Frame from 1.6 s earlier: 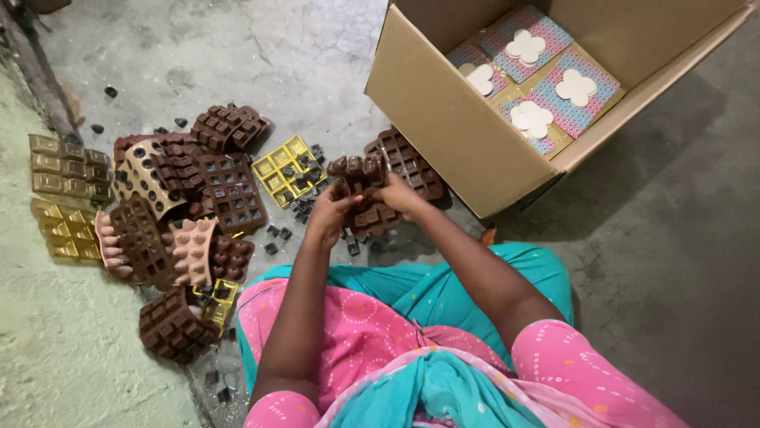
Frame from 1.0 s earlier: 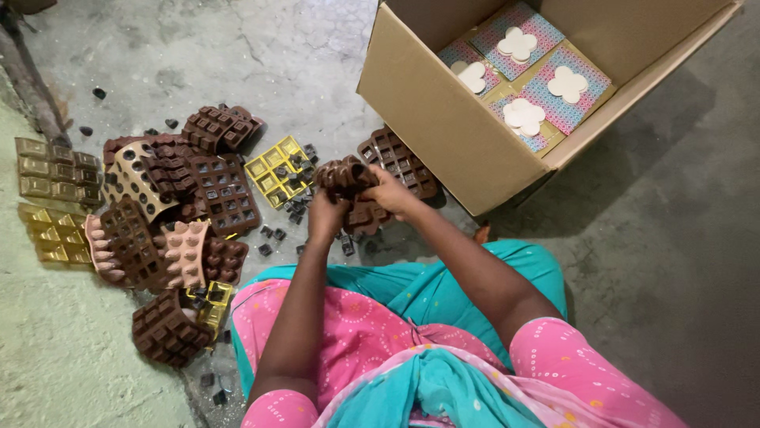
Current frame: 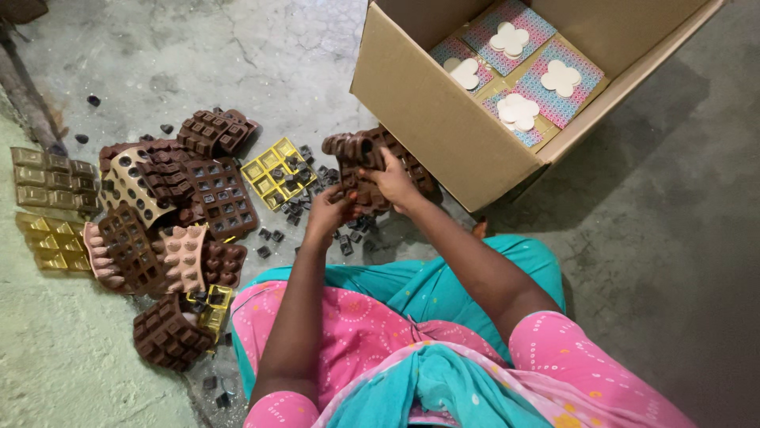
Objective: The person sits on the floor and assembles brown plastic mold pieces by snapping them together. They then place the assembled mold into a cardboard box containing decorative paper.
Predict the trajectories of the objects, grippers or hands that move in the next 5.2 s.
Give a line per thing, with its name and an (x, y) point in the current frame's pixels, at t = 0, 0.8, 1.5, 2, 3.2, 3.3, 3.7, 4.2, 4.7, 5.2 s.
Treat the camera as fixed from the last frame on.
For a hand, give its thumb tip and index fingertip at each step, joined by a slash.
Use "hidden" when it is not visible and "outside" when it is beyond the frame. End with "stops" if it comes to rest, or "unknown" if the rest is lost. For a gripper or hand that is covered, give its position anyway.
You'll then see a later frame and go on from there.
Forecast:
brown silicone mold with square cavities: (359, 170) (354, 178) (347, 176) (333, 170) (342, 167) (343, 168) (344, 167) (342, 167) (344, 166) (349, 164)
left hand: (353, 194)/(354, 187) (350, 202)/(346, 192) (357, 205)/(353, 188) (342, 194)/(333, 180) (345, 195)/(333, 179) (344, 195)/(331, 180) (356, 193)/(344, 178) (354, 192)/(340, 177) (339, 188)/(329, 175) (341, 188)/(340, 179)
right hand: (361, 170)/(362, 152) (367, 178)/(363, 163) (355, 180)/(357, 166) (354, 200)/(355, 165) (354, 202)/(356, 166) (352, 205)/(356, 169) (354, 199)/(355, 165) (355, 198)/(354, 166) (356, 199)/(354, 170) (362, 179)/(367, 158)

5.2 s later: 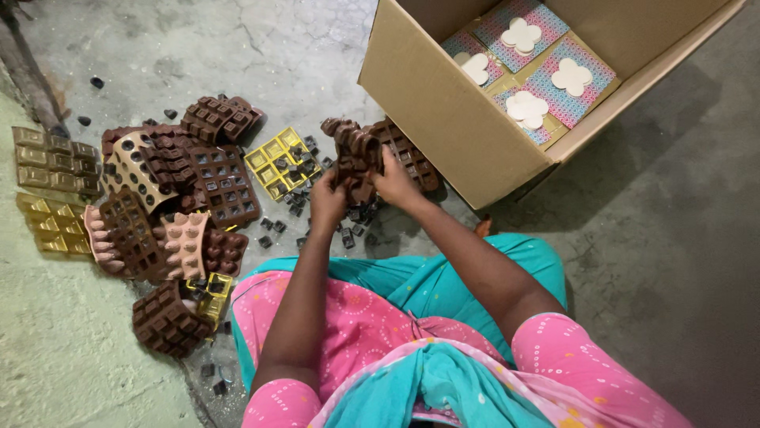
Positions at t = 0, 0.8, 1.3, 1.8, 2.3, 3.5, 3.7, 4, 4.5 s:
brown silicone mold with square cavities: (355, 156) (369, 157) (367, 161) (374, 174) (362, 180) (368, 179) (372, 172) (365, 176) (356, 182)
left hand: (347, 180)/(346, 171) (354, 184)/(355, 171) (356, 176)/(343, 155) (368, 179)/(343, 143) (325, 156)/(333, 164) (365, 180)/(361, 162) (360, 180)/(358, 170) (356, 175)/(348, 163) (344, 168)/(337, 161)
right hand: (368, 172)/(374, 151) (380, 148)/(386, 126) (392, 129)/(386, 123) (387, 134)/(371, 137) (375, 143)/(385, 137) (383, 178)/(373, 162) (388, 163)/(389, 151) (379, 172)/(383, 156) (367, 177)/(377, 152)

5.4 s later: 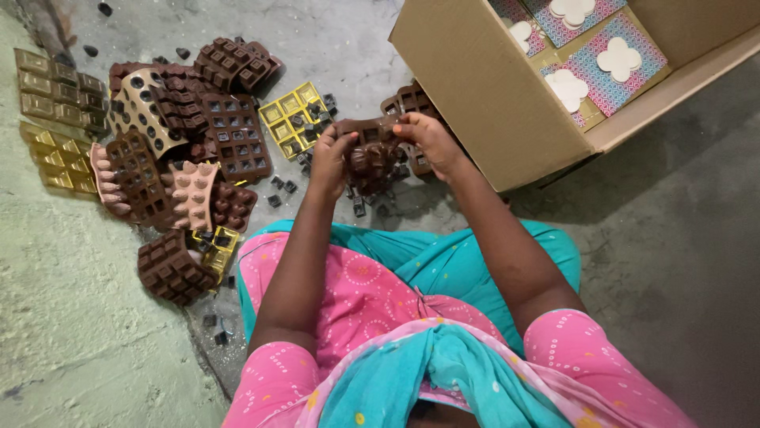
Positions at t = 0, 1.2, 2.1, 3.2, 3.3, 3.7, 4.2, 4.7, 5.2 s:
brown silicone mold with square cavities: (369, 151) (370, 144) (375, 145) (383, 141) (382, 143) (391, 139) (376, 141) (385, 141) (370, 140)
left hand: (353, 135)/(354, 124) (343, 128)/(339, 117) (348, 131)/(344, 117) (369, 142)/(360, 134) (367, 142)/(356, 132) (371, 145)/(380, 132) (359, 147)/(359, 123) (371, 152)/(369, 129) (354, 143)/(353, 122)
right hand: (397, 129)/(390, 126) (386, 143)/(383, 134) (381, 148)/(381, 132) (390, 134)/(388, 122) (390, 134)/(386, 123) (405, 116)/(401, 105) (387, 151)/(386, 119) (389, 147)/(414, 108) (394, 142)/(390, 126)

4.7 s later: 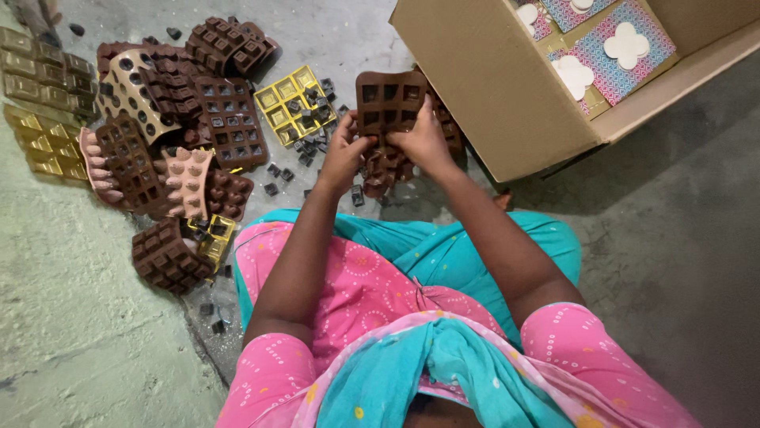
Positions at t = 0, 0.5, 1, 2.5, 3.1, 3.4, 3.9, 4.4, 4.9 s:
brown silicone mold with square cavities: (387, 128) (372, 127) (381, 129) (380, 118) (380, 115) (371, 104) (374, 111) (378, 117) (375, 109)
left hand: (373, 139)/(371, 116) (355, 130)/(355, 108) (362, 133)/(360, 111) (368, 126)/(362, 106) (373, 132)/(363, 107) (360, 132)/(344, 102) (366, 131)/(352, 98) (371, 133)/(357, 102) (370, 128)/(352, 97)
right hand: (391, 135)/(418, 95) (396, 129)/(393, 113) (393, 133)/(396, 99) (392, 128)/(391, 115) (389, 125)/(391, 108) (393, 121)/(391, 108) (401, 125)/(390, 112) (403, 133)/(413, 96) (386, 142)/(394, 102)

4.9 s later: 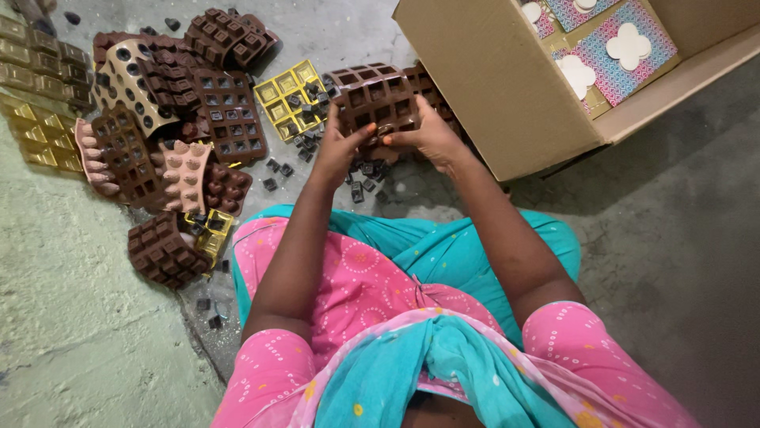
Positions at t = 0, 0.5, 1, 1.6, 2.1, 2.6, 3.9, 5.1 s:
brown silicone mold with square cavities: (376, 108) (377, 109) (379, 111) (363, 108) (341, 114) (354, 125) (351, 99) (502, 42)
open cardboard box with decorative paper: (576, 42) (576, 42) (576, 42) (576, 42) (576, 42) (574, 37) (571, 74) (539, 60)
left hand: (372, 127)/(353, 95) (369, 121)/(359, 95) (369, 127)/(357, 97) (363, 122)/(362, 105) (343, 112)/(326, 94) (360, 120)/(344, 101) (338, 105)/(347, 87) (482, 177)/(471, 172)
right hand: (387, 141)/(395, 101) (389, 133)/(395, 101) (386, 138)/(391, 102) (383, 156)/(374, 113) (503, 62)/(527, 51) (536, 112)/(581, 104) (457, 114)/(471, 91) (497, 24)/(493, 22)

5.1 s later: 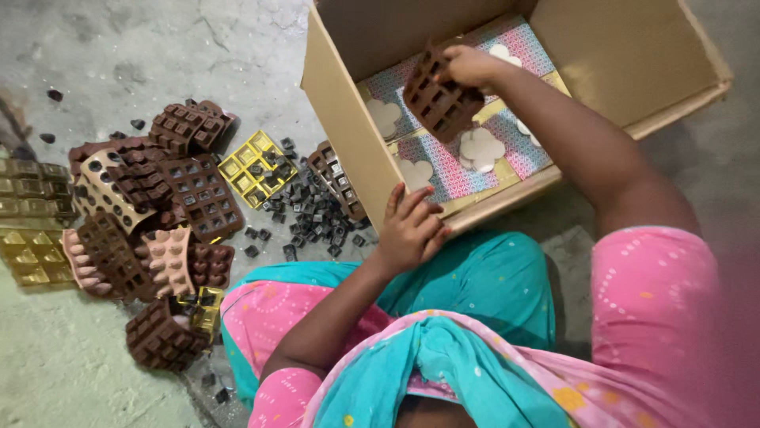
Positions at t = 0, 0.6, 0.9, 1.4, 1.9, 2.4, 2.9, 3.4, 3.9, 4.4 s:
brown silicone mold with square cavities: (442, 93) (391, 108) (393, 106) (401, 114) stops
brown silicone mold with square cavities: (338, 181) (338, 181) (338, 181) (346, 174) (344, 166) (304, 149) (411, 96) (469, 55) (433, 89) (424, 85)
left hand: (448, 227)/(437, 224) (449, 231)/(435, 227) (452, 234)/(438, 229) (338, 162)/(328, 157) (350, 170)/(349, 164) (296, 164)/(272, 144) (413, 162)/(400, 128) (455, 202)/(450, 197) (452, 200)/(450, 197) (450, 199)/(445, 197)
right hand: (435, 75)/(432, 71) (411, 115)/(402, 97) (409, 126)/(402, 111) (409, 84)/(411, 64) (371, 97)/(377, 86) (376, 95)/(380, 94) (429, 68)/(423, 43) (487, 47)/(483, 31) (457, 70)/(454, 58) (411, 120)/(409, 100)

